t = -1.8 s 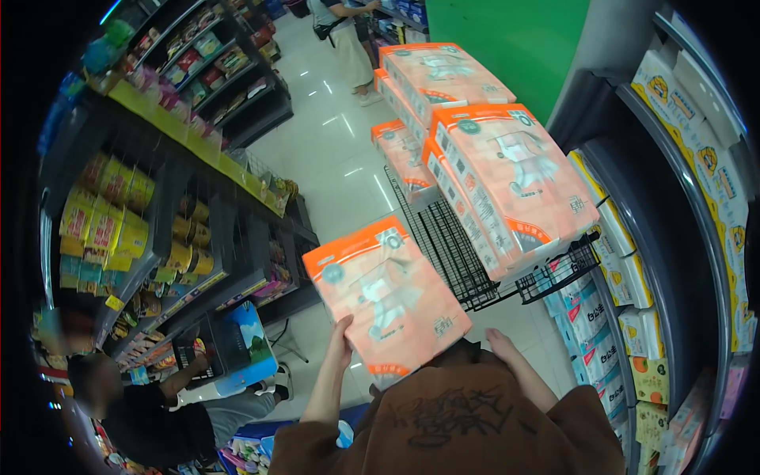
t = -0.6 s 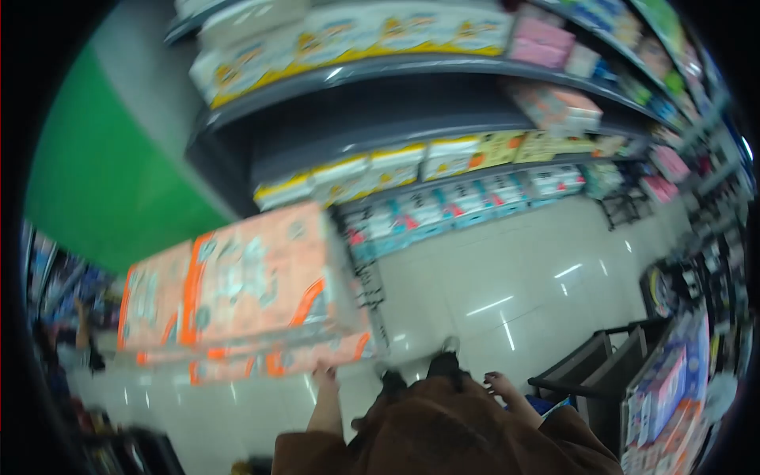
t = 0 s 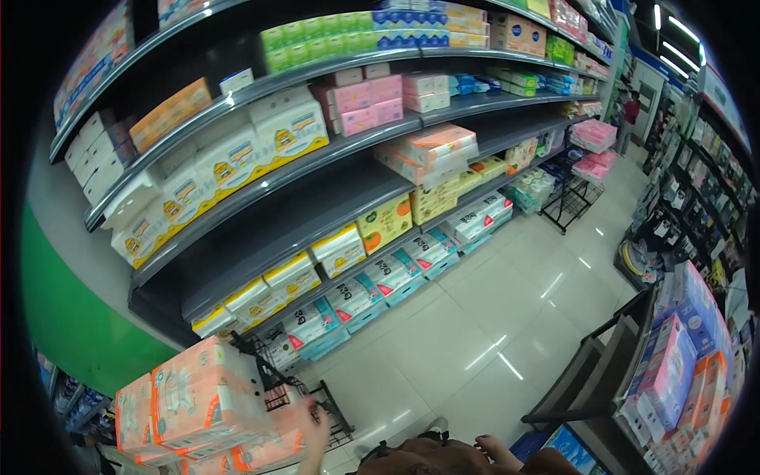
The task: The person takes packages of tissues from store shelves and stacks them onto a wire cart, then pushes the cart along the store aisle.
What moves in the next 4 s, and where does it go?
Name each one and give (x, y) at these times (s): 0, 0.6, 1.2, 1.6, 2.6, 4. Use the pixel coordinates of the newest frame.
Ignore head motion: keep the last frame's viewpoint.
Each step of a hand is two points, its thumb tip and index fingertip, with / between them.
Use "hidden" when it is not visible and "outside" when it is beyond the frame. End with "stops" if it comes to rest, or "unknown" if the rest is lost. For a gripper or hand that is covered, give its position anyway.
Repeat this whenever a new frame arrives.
orange tissue package: (273, 444) (273, 444) (297, 375) (319, 388) hidden (398, 381)
orange tissue package: (432, 142) (432, 142) (432, 142) (432, 142) (442, 150) (506, 180)
black wire cart with orange tissue packs: (232, 410) (238, 408) (238, 418) (246, 423) (316, 370) (324, 362)
orange tissue package: (194, 392) (196, 391) (194, 399) (205, 402) (296, 326) (330, 322)
left hand: (317, 411)/(309, 401) (279, 349)/(258, 341) (262, 353)/(256, 361) (276, 349)/(278, 358) (365, 259)/(361, 267) (464, 246)/(467, 245)
right hand: (476, 440)/(473, 441) (505, 430)/(502, 432) (514, 321)/(513, 326) (502, 286)/(501, 292) (446, 155)/(439, 168) (531, 130)/(518, 129)

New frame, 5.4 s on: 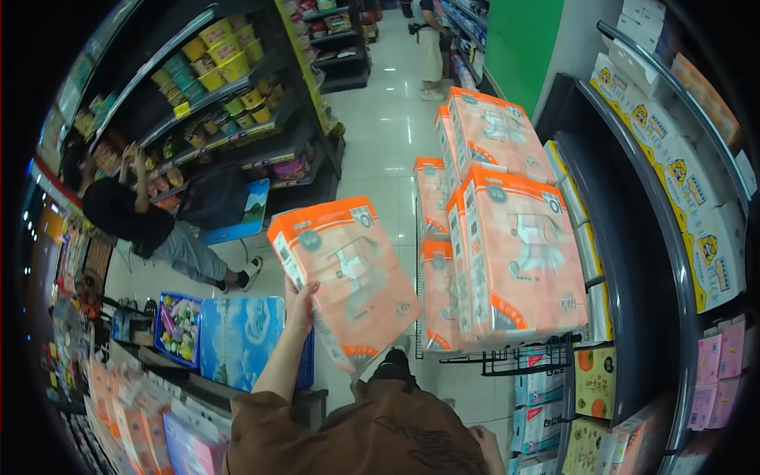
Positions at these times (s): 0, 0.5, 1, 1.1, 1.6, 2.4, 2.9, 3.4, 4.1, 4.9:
orange tissue package: (344, 280) (412, 211) (433, 185) stops
orange tissue package: (635, 445) (635, 445) (635, 445) (635, 445) (635, 445) (633, 462) outside (572, 404) (342, 303) (431, 294)
left hand: (314, 285)/(300, 263) (389, 201)/(385, 196) (433, 224)/(415, 224) (437, 222)/(419, 226) (418, 255)/(413, 254) (424, 399)/(423, 392) (510, 455)/(513, 445) (514, 468)/(523, 445) (303, 318)/(308, 307) (436, 282)/(445, 287)
right hand: (470, 429)/(469, 431) (439, 433)/(433, 432) (430, 429)/(424, 429) (428, 431)/(422, 431) (440, 457)/(435, 455) (637, 474)/(632, 460) outside outside (465, 421)/(469, 414) (420, 472)/(421, 470)

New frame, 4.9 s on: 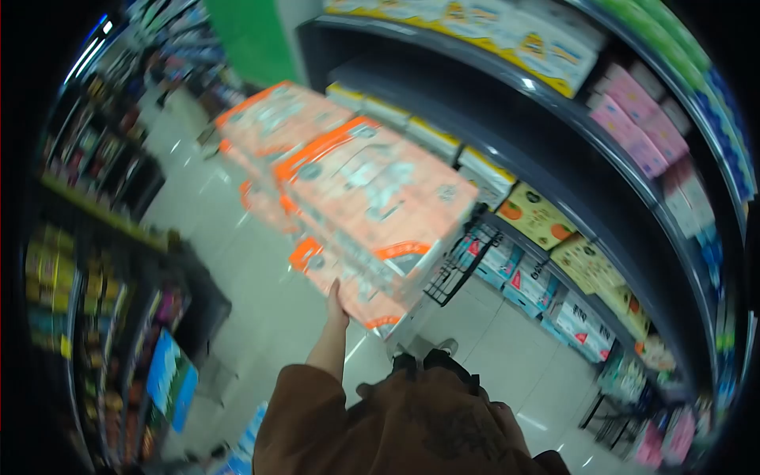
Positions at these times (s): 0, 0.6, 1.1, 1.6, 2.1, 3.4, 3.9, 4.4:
black wire cart with orange tissue packs: (356, 220) (356, 220) (356, 220) (356, 220) (356, 220) (356, 220) (405, 228) (423, 244)
orange tissue package: (376, 196) (376, 196) (376, 196) (376, 196) (376, 196) (376, 196) (379, 191) (409, 226)
left hand: (337, 280)/(347, 275) (354, 313)/(360, 315) (453, 357)/(444, 359) (552, 363)/(546, 360) (581, 382)/(576, 380) (523, 287)/(510, 272) (503, 235)/(489, 268) (536, 278)/(514, 306)
right hand: (491, 406)/(490, 404) (477, 381)/(478, 379) (528, 406)/(523, 407) (507, 462)/(501, 461) (544, 467)/(539, 465) (585, 399)/(580, 396) (581, 411)/(577, 409) (596, 381)/(592, 380)

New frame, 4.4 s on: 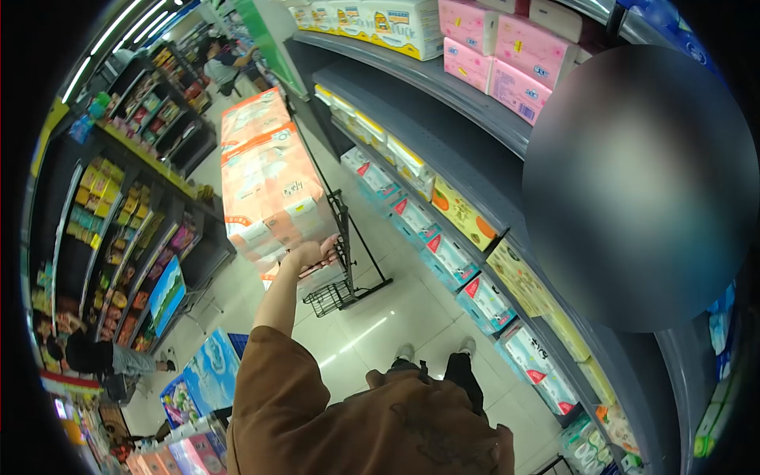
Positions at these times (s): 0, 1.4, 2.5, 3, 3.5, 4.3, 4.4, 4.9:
black wire cart with orange tissue packs: (291, 202) (329, 308) (385, 386) (404, 393) (440, 433) (462, 437) stops
orange tissue package: (271, 184) (331, 346) (422, 444) (465, 458) outside stops
left hand: (338, 236)/(327, 262) (432, 421)/(415, 421) (482, 469)/(462, 472) (511, 468)/(489, 471) outside outside outside outside
right hand: (498, 428)/(497, 425) (540, 466)/(538, 466) outside outside outside outside outside outside

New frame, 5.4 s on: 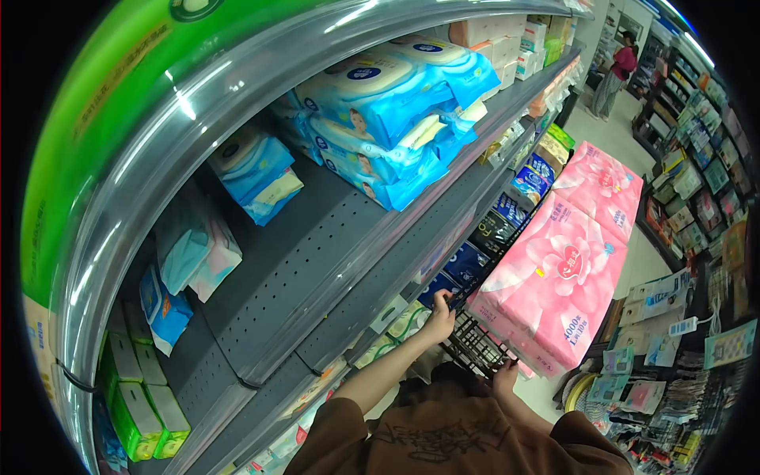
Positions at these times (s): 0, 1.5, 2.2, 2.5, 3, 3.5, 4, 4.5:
black wire cart with pink tissue packs: (546, 273) (605, 230) (613, 237) (587, 296) stops
left hand: (453, 310)/(448, 294) (571, 257)/(567, 239) (531, 320)/(520, 308) (416, 474)/outside outside outside outside outside
right hand: (510, 359)/(506, 357) (605, 287)/(601, 289) (615, 266)/(609, 268) (589, 291)/(581, 288) (557, 346)/(557, 343) (564, 358)/(565, 360) (557, 351)/(558, 353) (536, 328)/(535, 327)

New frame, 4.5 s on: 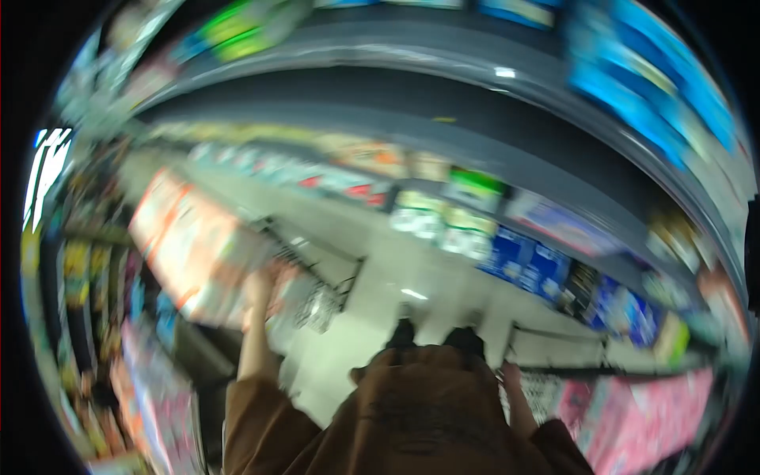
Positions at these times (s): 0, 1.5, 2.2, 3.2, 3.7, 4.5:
black wire cart with orange tissue packs: (237, 261) (336, 270) (323, 262) (264, 280) (260, 282) (269, 286)
orange tissue package: (199, 252) hidden (287, 254) (254, 288) (258, 281) (261, 281)
left hand: (276, 271)/(271, 277) (403, 321)/(385, 324) (395, 299)/(382, 305) (386, 326)/(373, 319) (384, 325)/(373, 319) (394, 320)/(385, 317)
right hand: (499, 365)/(499, 363) (516, 362)/(516, 357) (510, 398)/(508, 398) (509, 386)/(507, 386) (510, 377)/(508, 377) (512, 381)/(511, 382)

